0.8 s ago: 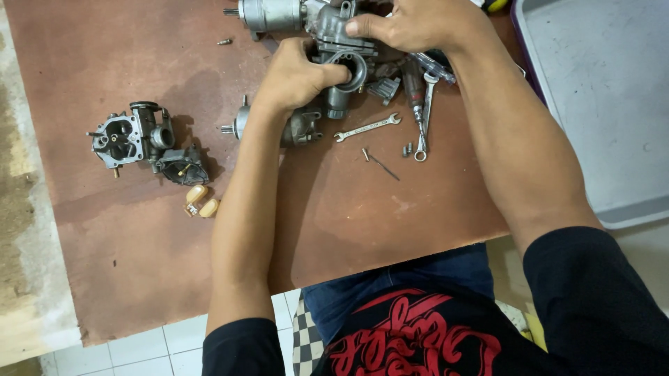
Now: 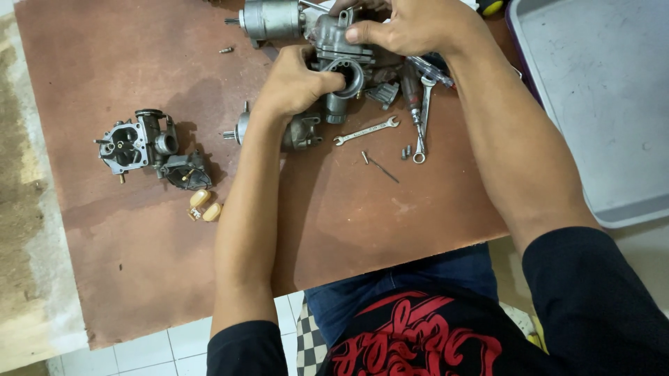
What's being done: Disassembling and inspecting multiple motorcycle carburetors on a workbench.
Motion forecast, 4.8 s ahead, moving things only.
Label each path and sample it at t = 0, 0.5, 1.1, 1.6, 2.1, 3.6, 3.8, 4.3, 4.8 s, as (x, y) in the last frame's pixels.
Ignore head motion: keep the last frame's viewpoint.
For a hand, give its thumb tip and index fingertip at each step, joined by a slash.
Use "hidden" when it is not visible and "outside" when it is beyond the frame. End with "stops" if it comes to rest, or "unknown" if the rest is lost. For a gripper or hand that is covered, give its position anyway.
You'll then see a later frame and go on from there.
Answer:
silver carburetor with float bowl: (341, 56) (342, 59) (344, 64) (343, 66) (342, 73) (344, 68) (344, 68) (330, 70) (329, 71)
left hand: (336, 82)/(334, 71) (337, 84)/(335, 71) (338, 85)/(337, 71) (346, 111)/(334, 37) (344, 73)/(333, 37) (364, 106)/(318, 45) (353, 113)/(324, 21) (343, 94)/(330, 37) (342, 97)/(327, 44)
right hand: (354, 38)/(338, 12) (357, 43)/(335, 10) (357, 57)/(339, 21) (356, 68)/(332, 30) (351, 67)/(326, 40) (367, 62)/(335, 39) (366, 65)/(337, 41) (339, 69)/(321, 52) (348, 70)/(315, 33)

